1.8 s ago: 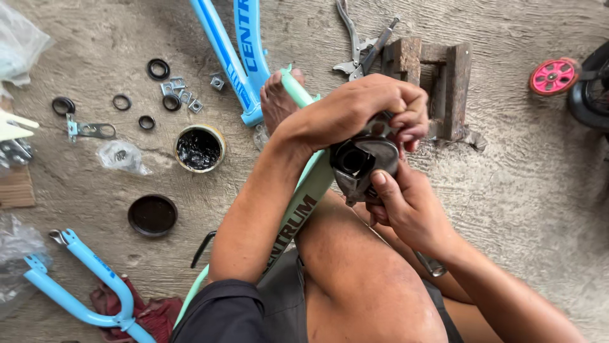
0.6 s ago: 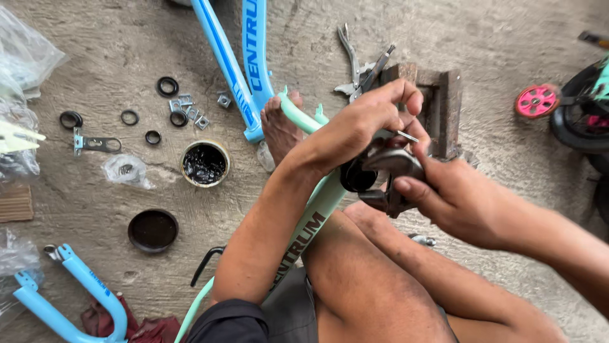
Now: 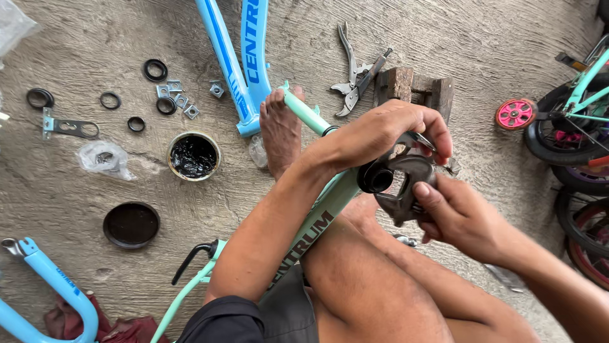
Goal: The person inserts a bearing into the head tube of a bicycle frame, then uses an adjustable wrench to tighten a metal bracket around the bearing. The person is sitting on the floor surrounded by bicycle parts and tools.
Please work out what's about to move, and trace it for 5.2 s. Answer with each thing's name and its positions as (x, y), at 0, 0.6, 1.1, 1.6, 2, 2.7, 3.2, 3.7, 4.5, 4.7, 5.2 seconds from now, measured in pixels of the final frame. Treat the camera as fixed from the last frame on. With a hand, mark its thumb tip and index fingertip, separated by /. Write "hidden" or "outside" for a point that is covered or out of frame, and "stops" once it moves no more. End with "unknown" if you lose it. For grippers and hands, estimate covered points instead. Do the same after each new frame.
mint green bicycle frame: (316, 223) (314, 227) (311, 223) (278, 199) (240, 194) (236, 161) (237, 160) (239, 148) (269, 133) (324, 103) (374, 145)
large adjustable wrench: (447, 217) (408, 221) (398, 220) (367, 198) (360, 180) (369, 164) (351, 161) (326, 153) (416, 176) (553, 210) (539, 243)
metal bracket with mint green end: (409, 145) (415, 152) (407, 147) (357, 109) (313, 65) (297, 30) (310, 36) (316, 30) (429, 12) (608, 15) (561, 123)
left hand: (422, 126)/(442, 157) (433, 136)/(423, 164) (431, 132)/(422, 164) (398, 88)/(387, 123) (276, 78)/(294, 49) (230, 220)/(223, 219) (233, 214)/(225, 215) (237, 200)/(229, 203) (244, 194)/(232, 197) (256, 169)/(249, 159) (319, 180)/(308, 176)
right hand: (414, 186)/(414, 208) (400, 194)/(387, 203) (390, 191)/(379, 205) (370, 205)/(347, 199) (367, 192)/(345, 171) (364, 166)/(339, 129) (354, 162)/(337, 159) (329, 153)/(313, 144) (413, 177)/(392, 173) (548, 222)/(509, 217) (542, 242)/(509, 243)

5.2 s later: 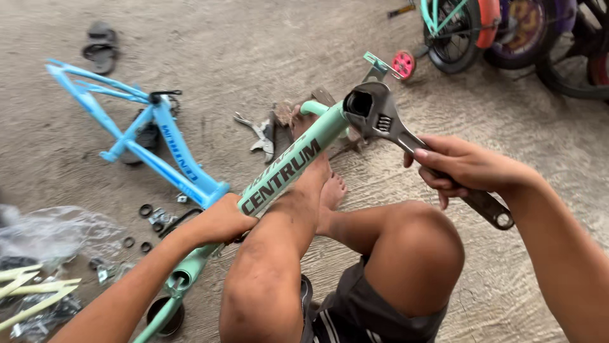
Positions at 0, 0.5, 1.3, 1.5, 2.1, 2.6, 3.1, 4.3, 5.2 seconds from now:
mint green bicycle frame: (282, 175) (288, 176) (287, 177) (295, 168) (303, 158) (299, 164) (298, 166) (295, 175) (287, 167)
large adjustable wrench: (421, 151) (400, 140) (371, 142) (374, 132) (386, 127) (403, 125) (415, 124) (394, 108) (349, 138)
metal bracket with mint green end: (377, 71) (362, 79) (353, 72) (354, 63) (365, 56) (365, 62) (362, 66) (356, 70) (337, 64)
left hand: (256, 221)/(253, 224) (269, 219)/(264, 224) (275, 225)/(271, 233) (285, 214)/(282, 222) (290, 204)/(289, 209) (282, 210)/(281, 216) (280, 211)/(277, 217) (283, 221)/(281, 226) (282, 216)/(280, 224)
right hand: (415, 149)/(408, 167) (394, 138)/(390, 153) (370, 141)/(365, 157) (374, 128)/(369, 145) (384, 123)/(380, 140) (399, 122)/(400, 138) (410, 117)/(413, 137) (383, 105)/(399, 123) (343, 124)/(342, 144)

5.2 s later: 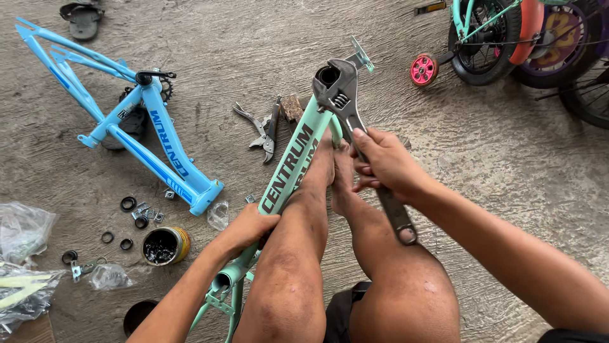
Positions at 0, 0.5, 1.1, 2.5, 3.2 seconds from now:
mint green bicycle frame: (289, 168) (285, 169) (280, 166) (280, 169) (277, 183)
large adjustable wrench: (363, 148) (366, 153) (409, 115) (375, 150) (369, 164)
metal bracket with mint green end: (357, 60) (363, 66) (349, 47) (361, 65) (355, 88)
left hand: (279, 219)/(276, 228) (272, 221)/(269, 227) (271, 218)/(267, 224) (272, 217)/(267, 222) (267, 228)/(261, 234)
right hand: (358, 132)/(354, 153) (362, 137)/(355, 159) (389, 113)/(391, 136) (355, 161)/(364, 164) (352, 178)/(360, 174)

